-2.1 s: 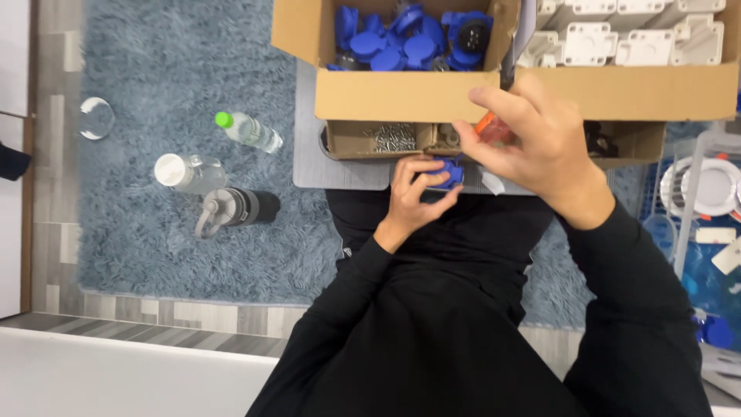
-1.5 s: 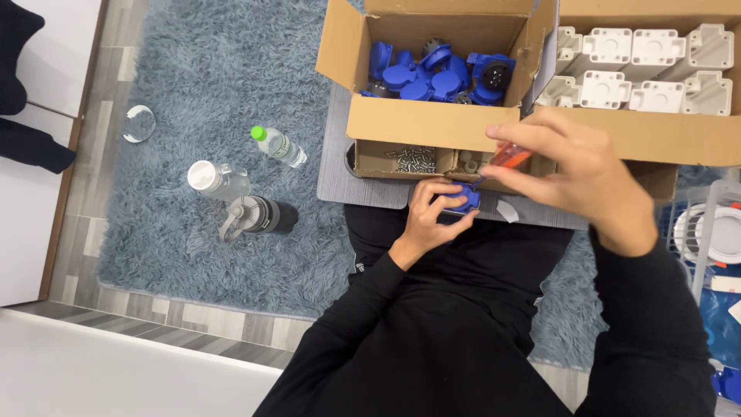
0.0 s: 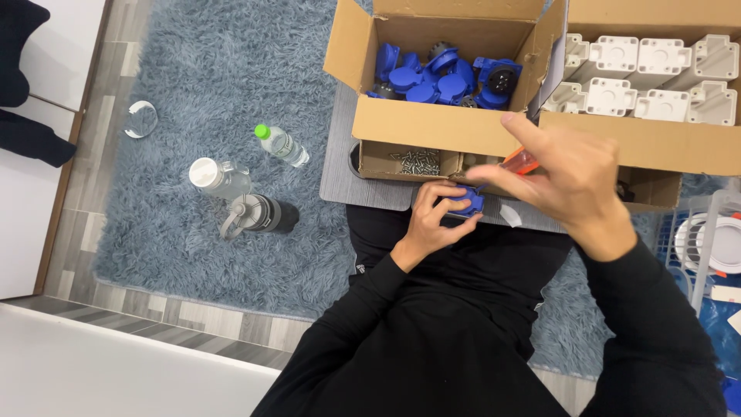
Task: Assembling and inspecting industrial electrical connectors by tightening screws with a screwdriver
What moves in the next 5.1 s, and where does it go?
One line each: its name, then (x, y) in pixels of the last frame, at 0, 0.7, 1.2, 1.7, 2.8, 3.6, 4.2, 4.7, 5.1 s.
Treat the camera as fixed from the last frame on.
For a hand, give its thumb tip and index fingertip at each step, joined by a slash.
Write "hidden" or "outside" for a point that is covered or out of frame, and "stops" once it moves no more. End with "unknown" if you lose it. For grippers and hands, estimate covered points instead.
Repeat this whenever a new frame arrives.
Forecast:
orange-handled screwdriver: (518, 164) (519, 160) (566, 189) (480, 176) (555, 217) (565, 223) (566, 226) (568, 227) (553, 204)
small silver screw: hidden hidden hidden hidden (423, 183) (436, 209) (458, 244) (477, 242) (468, 214)
left hand: (479, 213)/(465, 206) (479, 213)/(465, 205) (478, 211)/(464, 205) (475, 212)/(468, 203) (428, 192)/(421, 173) (432, 211)/(436, 207) (461, 251)/(459, 243) (491, 256)/(490, 232) (476, 224)/(472, 198)
right hand: (471, 171)/(506, 119) (487, 164)/(523, 136) (556, 186)/(626, 160) (465, 182)/(489, 171) (583, 222)/(625, 218) (591, 230)/(629, 210) (576, 238)/(630, 187) (575, 238)/(627, 189) (560, 211)/(604, 174)

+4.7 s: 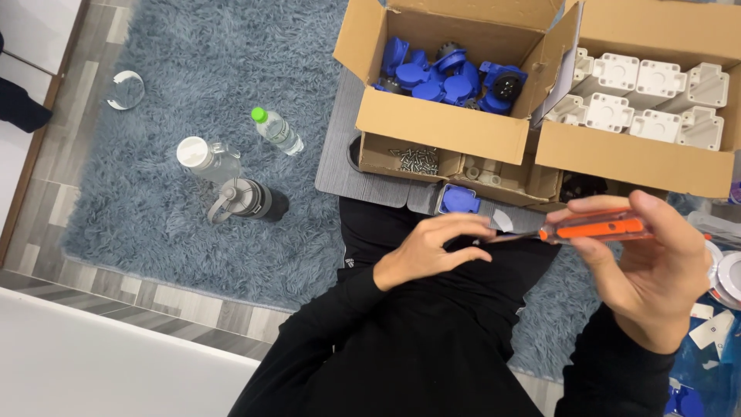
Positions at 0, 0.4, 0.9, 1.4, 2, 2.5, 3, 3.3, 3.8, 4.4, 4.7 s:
orange-handled screwdriver: (573, 232) (559, 208) (549, 203) (524, 199) (527, 197) (520, 195) (524, 193) (521, 198) (524, 195) (520, 193) (521, 190)
small silver screw: (482, 241) (473, 215) (474, 212) hidden hidden (470, 213) (471, 212) (470, 212) (471, 213) (471, 213) hidden
left hand: (487, 256)/(488, 233) (472, 224)/(471, 198) (474, 216)/(471, 198) stops
right hand: (578, 243)/(637, 198) (563, 216)/(614, 182) (548, 213)/(592, 177) (535, 209)/(556, 171) (496, 188)/(534, 156) (512, 205)/(528, 162) (515, 204)/(520, 154) (523, 217)/(520, 165) (483, 196)/(521, 152) (498, 194)/(518, 160) (484, 194)/(521, 147)

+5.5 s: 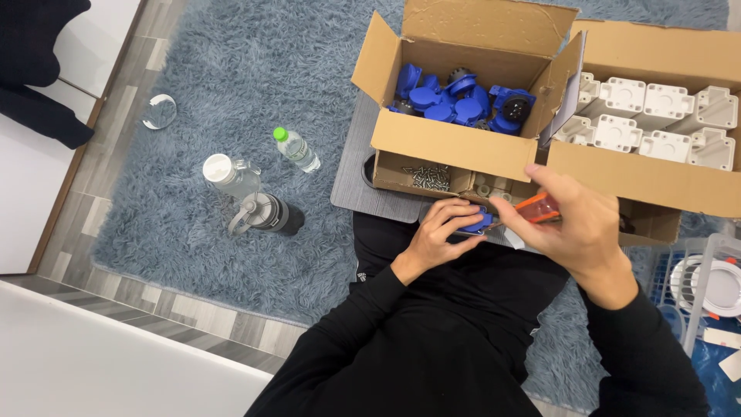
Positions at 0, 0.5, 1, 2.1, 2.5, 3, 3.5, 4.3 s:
orange-handled screwdriver: (533, 208) (525, 231) (518, 216) (527, 233) (565, 212) (511, 206) (488, 195) (549, 244)
left hand: (485, 236)/(480, 216) (485, 235)/(480, 217) (485, 235)/(481, 216) (485, 235)/(481, 218) (484, 235)/(479, 220) (484, 233)/(481, 217) (484, 233)/(483, 215) (437, 206)/(429, 180)
right hand: (494, 198)/(530, 174) (539, 238)/(510, 194) (507, 222)/(512, 191) (524, 232)/(551, 204) (569, 221)/(614, 188) (516, 217)/(537, 209) (479, 199)/(496, 191) (582, 261)/(611, 262)

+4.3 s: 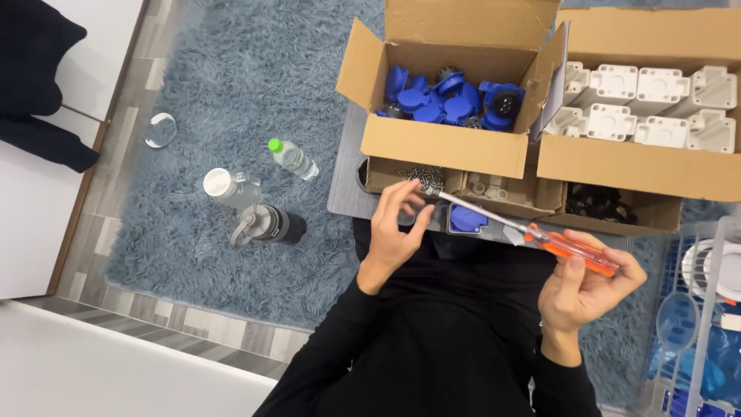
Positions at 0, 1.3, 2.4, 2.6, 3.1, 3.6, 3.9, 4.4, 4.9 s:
orange-handled screwdriver: (544, 240) (528, 247) (457, 246) (420, 220) (409, 186) (440, 197) (450, 204) (454, 211) (456, 205)
small silver screw: (428, 190) (418, 215) hidden hidden (445, 216) (452, 223) (457, 229) hidden hidden
left hand: (429, 207)/(419, 182) (407, 211)/(413, 209) (460, 258)/(468, 226) (428, 236)/(411, 187) (423, 197)/(387, 157) (455, 212)/(437, 176) (465, 218)/(455, 186) (469, 224)/(478, 188) (469, 220)/(477, 185)
right hand: (579, 255)/(608, 254) (557, 259)/(587, 256) (464, 262)/(488, 228) (473, 237)/(487, 214) (459, 232)/(476, 215) stops

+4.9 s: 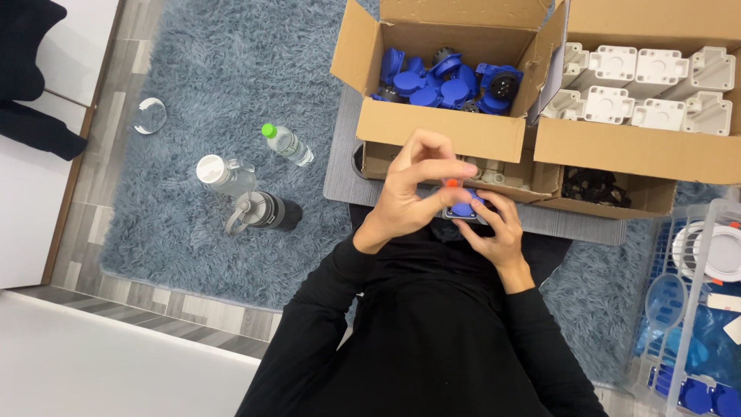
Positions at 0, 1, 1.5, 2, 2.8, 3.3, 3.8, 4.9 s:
orange-handled screwdriver: (453, 183) (460, 178) (464, 193) stops
left hand: (466, 199)/(474, 163) (470, 187)/(482, 158) (470, 197)/(492, 177) (462, 186)/(493, 173) (471, 193)/(491, 175) (466, 189)/(491, 170) (476, 201)/(493, 175) (478, 206)/(488, 175)

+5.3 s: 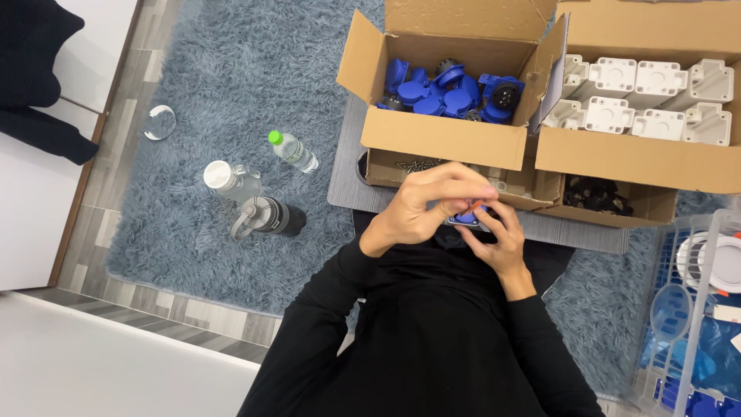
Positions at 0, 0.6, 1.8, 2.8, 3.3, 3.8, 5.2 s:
orange-handled screwdriver: (472, 206) (471, 203) (383, 174) (394, 164) (375, 172) (366, 189) (389, 229)
small silver screw: hidden hidden hidden hidden (416, 160) (451, 184) (477, 239)
left hand: (474, 209)/(494, 193) (470, 208)/(489, 191) (406, 195)/(358, 165) (411, 168)/(376, 156) (391, 179)/(346, 172) (385, 200)/(326, 191) (392, 248)/(333, 218)
right hand: (460, 223)/(475, 208) (461, 224)/(475, 208) (460, 223)/(473, 208) (463, 223)/(474, 209) (463, 223)/(474, 210) (460, 224)/(474, 207) (482, 243)/(492, 234)

